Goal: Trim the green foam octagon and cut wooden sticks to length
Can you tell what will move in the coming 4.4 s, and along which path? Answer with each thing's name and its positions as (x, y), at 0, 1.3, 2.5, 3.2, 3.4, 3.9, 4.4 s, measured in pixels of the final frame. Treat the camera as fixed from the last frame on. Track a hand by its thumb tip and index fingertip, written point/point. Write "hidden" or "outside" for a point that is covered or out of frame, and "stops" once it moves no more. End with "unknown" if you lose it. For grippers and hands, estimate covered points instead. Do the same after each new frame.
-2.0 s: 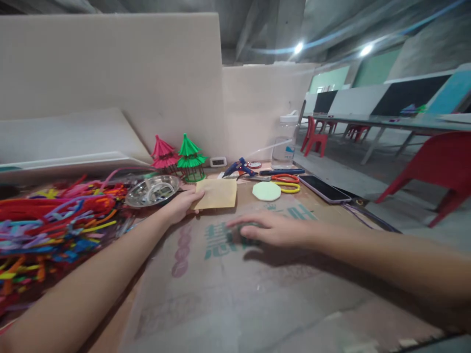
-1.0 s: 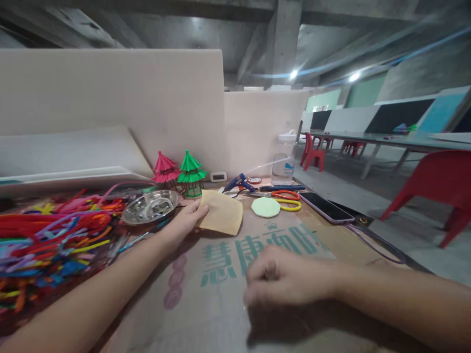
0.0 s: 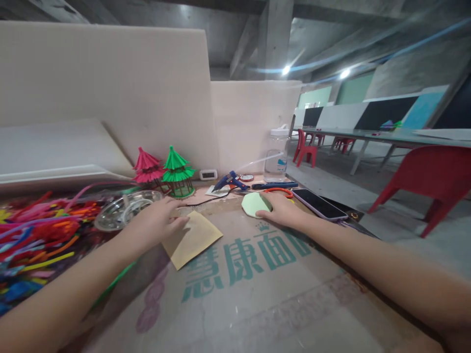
light green foam octagon: (256, 205) (163, 190) (228, 264) (228, 264) (231, 262) (218, 224) (220, 232)
small metal snips: hidden (266, 205) (262, 209) (252, 212) (259, 208) (245, 208) (248, 214)
left hand: (189, 217)/(188, 205) (157, 177)/(159, 181) (167, 246)/(169, 236) (249, 253)/(257, 238) (226, 293)/(241, 233) (217, 217)/(217, 213) (211, 229)/(210, 228)
right hand: (257, 214)/(258, 194) (263, 210)/(261, 208) (260, 211)/(256, 210) (245, 207)/(244, 220) (255, 196)/(247, 207) (252, 207)/(240, 211) (249, 221)/(240, 218)

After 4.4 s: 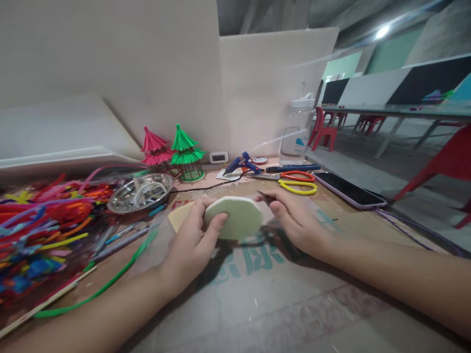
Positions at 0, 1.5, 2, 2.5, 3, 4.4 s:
light green foam octagon: (234, 218) (243, 224) (239, 220) stops
small metal snips: (266, 197) (278, 220) (262, 212) (260, 215) (264, 208) (260, 212)
left hand: (223, 213)/(222, 212) (235, 225)/(228, 205) (228, 224)/(240, 220) (231, 225)/(241, 222) (232, 224)/(238, 221) (232, 222)/(229, 220)
right hand: (269, 206)/(256, 202) (268, 216)/(269, 226) (265, 217)/(252, 209) (263, 220)/(252, 212) (266, 211)/(254, 207) (263, 213)/(251, 212)

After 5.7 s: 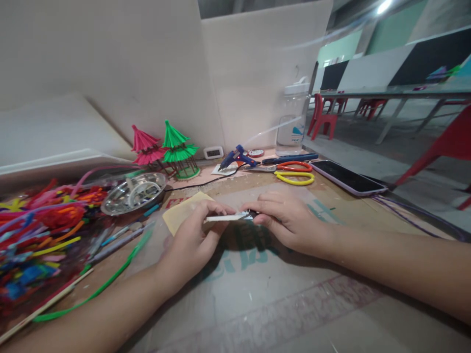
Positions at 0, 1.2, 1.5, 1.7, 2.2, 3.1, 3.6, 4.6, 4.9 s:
light green foam octagon: (227, 218) (229, 218) (229, 220) (229, 220) (225, 208) (231, 216) (229, 220) (227, 212) (229, 215)
small metal snips: (251, 213) (252, 213) (250, 216) (250, 216) (261, 181) (257, 201) (249, 217) (254, 197) (253, 204)
left hand: (224, 219)/(227, 218) (224, 221)/(225, 221) (223, 221)/(224, 222) (223, 220)/(225, 221) (221, 210)/(216, 204) (227, 219)/(231, 219) (226, 222)/(235, 217) (225, 212)/(222, 208) (226, 217)/(224, 213)
right hand: (254, 218)/(240, 213) (255, 218)/(241, 212) (255, 219)/(240, 215) (255, 220)/(240, 215) (263, 181)/(254, 186) (258, 206)/(244, 199) (253, 221)/(236, 214) (257, 200)/(246, 194) (253, 208)/(242, 198)

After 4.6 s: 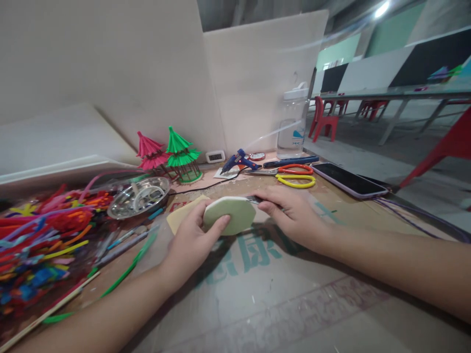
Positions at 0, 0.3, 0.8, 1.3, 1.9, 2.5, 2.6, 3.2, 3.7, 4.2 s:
small metal snips: (256, 200) (255, 207) (255, 206) (254, 208) (254, 210) (254, 208) (254, 208) (252, 213) stops
left hand: (228, 215)/(224, 211) (228, 220)/(227, 216) (228, 221)/(227, 217) (229, 223)/(229, 217) (229, 223)/(229, 219) (229, 223)/(229, 218) (229, 223)/(229, 217) (229, 229)/(232, 222) stops
right hand: (259, 203)/(248, 197) (256, 211)/(245, 201) (256, 211)/(244, 204) (255, 213)/(244, 204) (255, 214)/(244, 206) (255, 214)/(244, 207) (255, 213)/(244, 207) (254, 221)/(243, 210) stops

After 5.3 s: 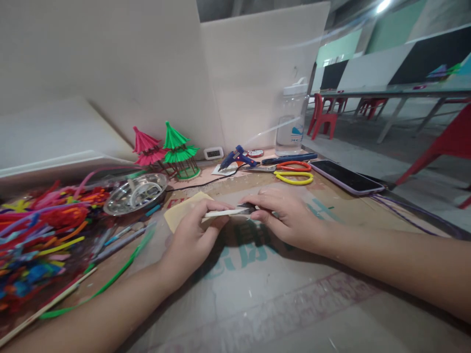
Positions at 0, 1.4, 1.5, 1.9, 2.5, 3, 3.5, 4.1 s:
small metal snips: (249, 208) (249, 211) (249, 211) (248, 210) (247, 214) (248, 214) (256, 193) (253, 206)
right hand: (251, 214)/(239, 204) (250, 216)/(239, 209) (251, 216)/(239, 210) (252, 213)/(240, 209) (249, 220)/(236, 212) (249, 219)/(237, 211) (257, 197)/(247, 192) (252, 215)/(242, 203)

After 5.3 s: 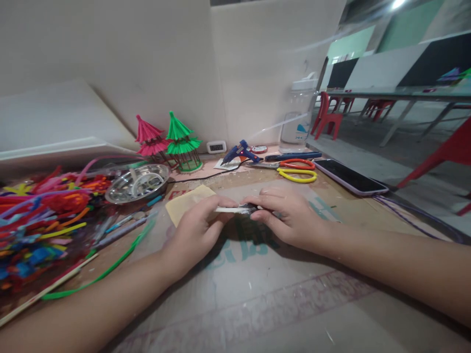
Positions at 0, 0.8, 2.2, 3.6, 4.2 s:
light green foam octagon: (233, 210) (233, 209) (232, 206) (208, 196) (190, 190)
small metal snips: (251, 207) (253, 205) (261, 198) (273, 163) hidden
left hand: (224, 215)/(237, 211) (224, 215)/(236, 209) (229, 206)/(231, 207) (206, 183)/(210, 183) (188, 179)/(191, 177)
right hand: (252, 214)/(242, 206) (253, 212)/(243, 203) (253, 201)/(249, 198) (273, 168)/(272, 180) (234, 200)/(228, 184)

